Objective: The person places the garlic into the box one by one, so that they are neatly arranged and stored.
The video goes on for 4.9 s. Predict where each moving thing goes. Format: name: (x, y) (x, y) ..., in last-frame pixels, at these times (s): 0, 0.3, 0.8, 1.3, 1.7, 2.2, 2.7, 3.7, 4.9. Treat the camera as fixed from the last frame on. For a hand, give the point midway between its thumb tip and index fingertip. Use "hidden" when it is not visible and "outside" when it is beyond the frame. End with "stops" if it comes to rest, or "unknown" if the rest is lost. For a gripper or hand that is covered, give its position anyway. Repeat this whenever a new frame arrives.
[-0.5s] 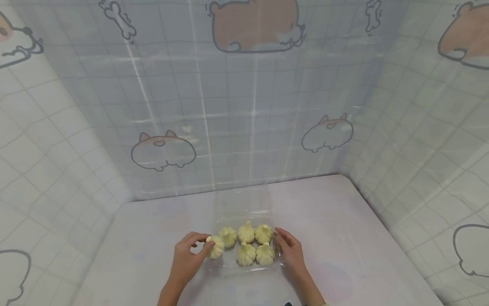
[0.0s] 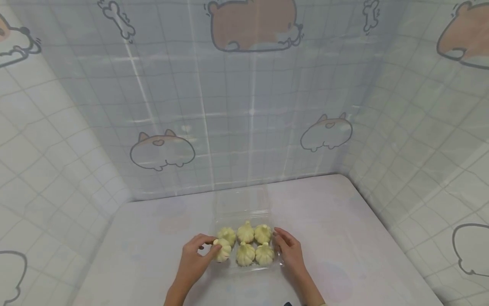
white garlic bulb: (222, 250) (226, 253) (228, 257) (227, 258) (227, 259) (227, 260) (226, 261) (219, 253) (219, 253)
left hand: (212, 246) (216, 248) (220, 252) (220, 254) (220, 256) (220, 257) (218, 255) (194, 212) (202, 212)
right hand: (269, 234) (269, 233) (269, 234) (269, 234) (269, 234) (269, 234) (269, 234) (269, 208) (262, 203)

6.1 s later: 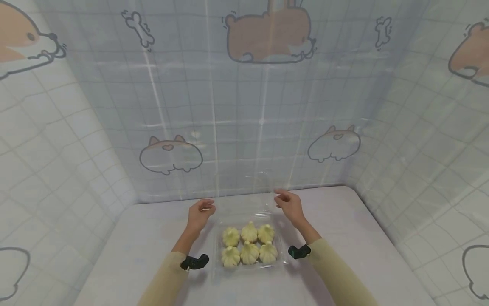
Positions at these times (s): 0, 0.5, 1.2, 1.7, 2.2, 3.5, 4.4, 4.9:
clear plastic box with hinged lid: (248, 228) (248, 231) (248, 237) (249, 240) stops
left hand: (207, 207) (206, 213) (201, 218) (201, 225) (205, 239) (206, 259) stops
right hand: (269, 196) (274, 199) (278, 210) (278, 221) (277, 233) (274, 252) (278, 253) (279, 254)

